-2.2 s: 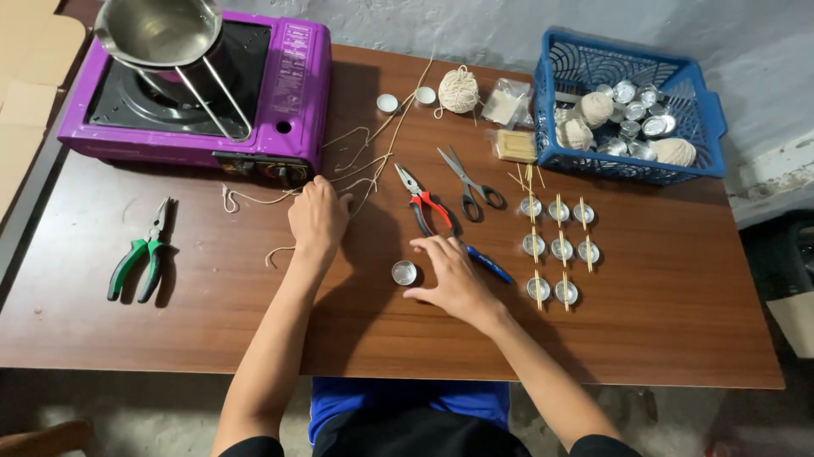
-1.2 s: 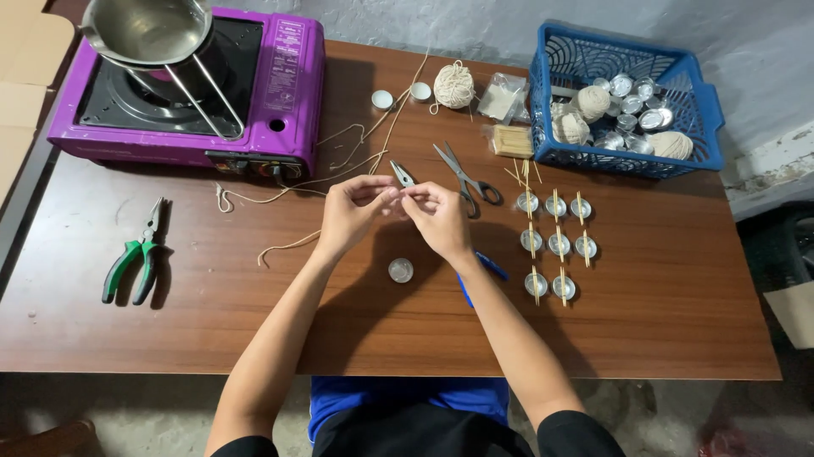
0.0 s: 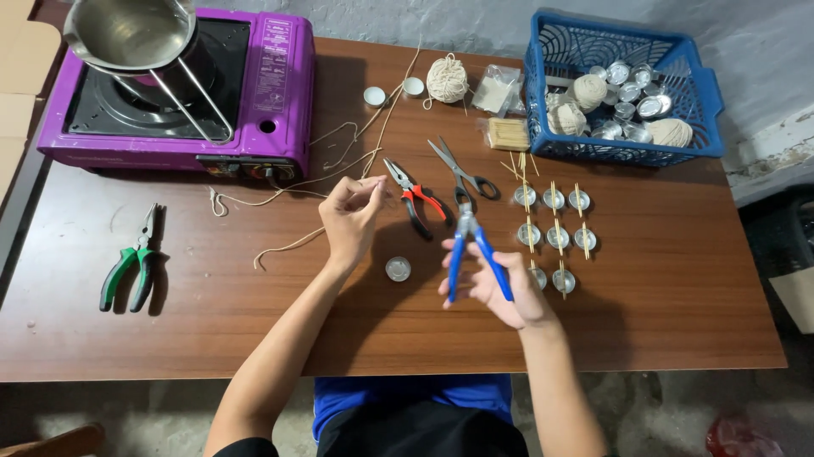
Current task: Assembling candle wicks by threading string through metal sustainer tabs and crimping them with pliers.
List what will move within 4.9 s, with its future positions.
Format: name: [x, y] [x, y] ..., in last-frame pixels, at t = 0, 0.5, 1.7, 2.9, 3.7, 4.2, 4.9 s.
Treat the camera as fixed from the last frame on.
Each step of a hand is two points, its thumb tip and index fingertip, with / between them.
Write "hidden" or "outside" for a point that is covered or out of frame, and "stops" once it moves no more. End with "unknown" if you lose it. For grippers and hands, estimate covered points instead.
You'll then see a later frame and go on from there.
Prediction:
blue-handled cutters: [472, 248] [419, 234] [418, 233] [423, 232] [420, 235] [421, 226] [445, 241]
small metal sustainer tab: [385, 178] [385, 178] [385, 177] [399, 187] [398, 187] [401, 189] hidden
left hand: [383, 184]/[377, 191] [382, 185]/[378, 192] [381, 183]/[375, 192] [395, 188]/[398, 186] [392, 188]/[395, 183] [397, 190]/[399, 186] [367, 187]/[366, 166]
right hand: [495, 252]/[446, 240] [440, 232]/[393, 229] [432, 232]/[397, 229] [422, 242]/[414, 251] [417, 238]/[399, 251] [424, 243]/[418, 258] [445, 254]/[450, 226]

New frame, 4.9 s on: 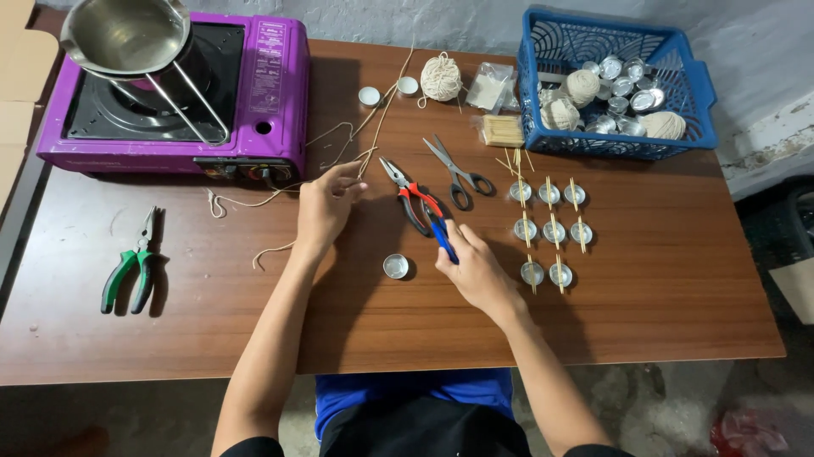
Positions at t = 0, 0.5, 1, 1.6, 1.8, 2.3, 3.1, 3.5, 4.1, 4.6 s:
blue-handled cutters: [440, 236] [445, 251] [447, 254] [447, 263] [454, 269] stops
left hand: [363, 185]/[360, 164] [422, 225]/[420, 213] [418, 215]/[416, 211] [418, 216]/[416, 207] [428, 227]/[430, 219] [421, 218]/[420, 215] [427, 222]/[425, 210] [418, 216]/[417, 214] [408, 206]/[408, 205] [408, 206]/[406, 204]
right hand: [440, 250]/[445, 222] [448, 267]/[449, 237] [447, 276]/[455, 240] [443, 271]/[450, 238] [426, 229]/[431, 214] [426, 204]/[424, 207] [430, 201]/[427, 205] [429, 209]/[429, 208] [473, 129]/[478, 130] [483, 120]/[485, 126]

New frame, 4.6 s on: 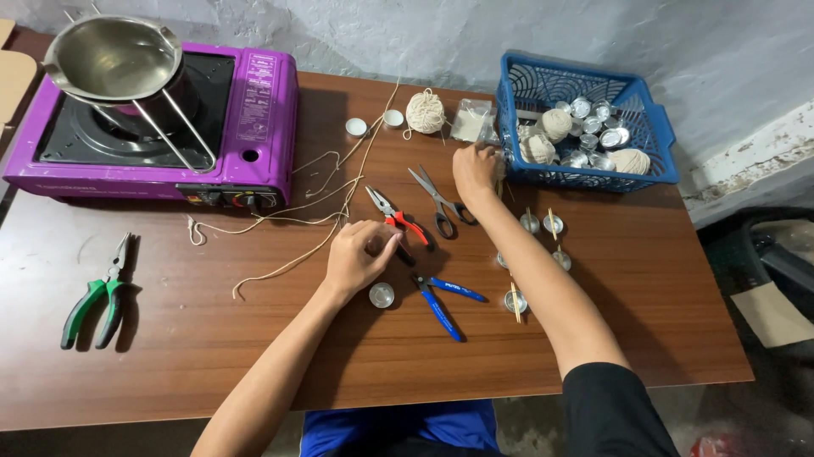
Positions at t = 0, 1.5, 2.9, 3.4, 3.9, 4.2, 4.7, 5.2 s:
left hand: [398, 238]/[396, 237] [402, 239]/[401, 239] [416, 233]/[412, 228] [415, 236]/[409, 227] [410, 233]/[406, 227] [405, 229]/[403, 225] [394, 225]/[390, 218] [404, 235]/[403, 226]
right hand: [468, 155]/[470, 161] [462, 154]/[462, 160] [412, 221]/[411, 222] [413, 219]/[411, 210] [405, 231]/[402, 224] [410, 227]/[405, 225] [412, 233]/[407, 219] [412, 235]/[404, 226]

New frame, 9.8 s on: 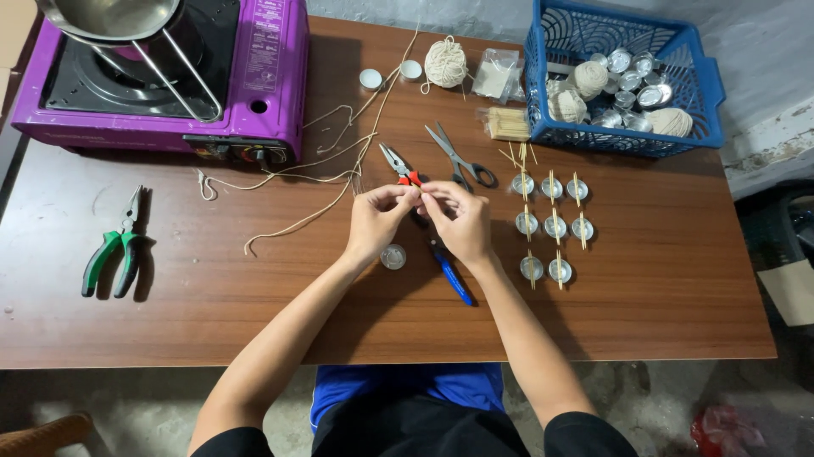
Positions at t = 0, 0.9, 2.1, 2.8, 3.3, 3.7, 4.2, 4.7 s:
short waxed wick piece: [420, 190] hidden [402, 213] [416, 201] [426, 191] [418, 197] hidden hidden
left hand: [423, 191]/[422, 187] [410, 200]/[412, 194] [402, 206]/[407, 206] [421, 196]/[423, 194] [421, 197]/[429, 191] [420, 201]/[418, 193] [415, 194]/[417, 195] [408, 192]/[412, 192]
right hand: [423, 196]/[419, 187] [431, 198]/[421, 193] [410, 215]/[405, 213] [429, 195]/[423, 192] [432, 195]/[426, 191] [422, 202]/[418, 197] [420, 200]/[417, 194] [421, 197]/[409, 198]

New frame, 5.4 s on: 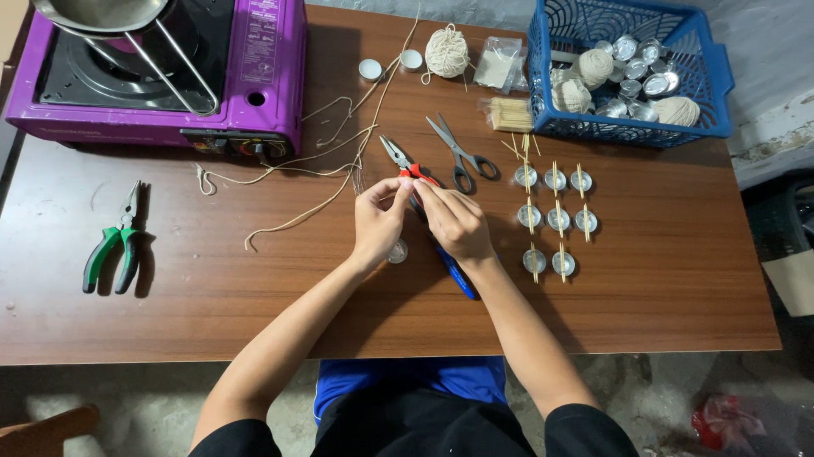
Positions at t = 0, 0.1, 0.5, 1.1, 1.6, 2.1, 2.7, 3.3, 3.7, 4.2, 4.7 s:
red and black needle-nose pliers: [410, 170] [410, 170] [410, 170] [410, 170] [410, 170] [410, 170] [411, 171] [419, 170] [431, 183] stops
left hand: [409, 181]/[414, 182] [412, 181]/[416, 181] [410, 182]/[414, 182] [414, 179]/[415, 179] [415, 179]/[414, 179] [422, 180]/[420, 174] [392, 165]/[395, 162] [386, 162]/[366, 154] stops
right hand: [423, 189]/[413, 184] [423, 187]/[421, 180] [418, 188]/[414, 188] [422, 189]/[415, 187] [421, 189]/[416, 189] [423, 188]/[416, 185] [420, 195]/[432, 183] [432, 182]/[431, 184] [451, 201]/[450, 214] [442, 203]/[438, 205] [434, 200]/[438, 190]

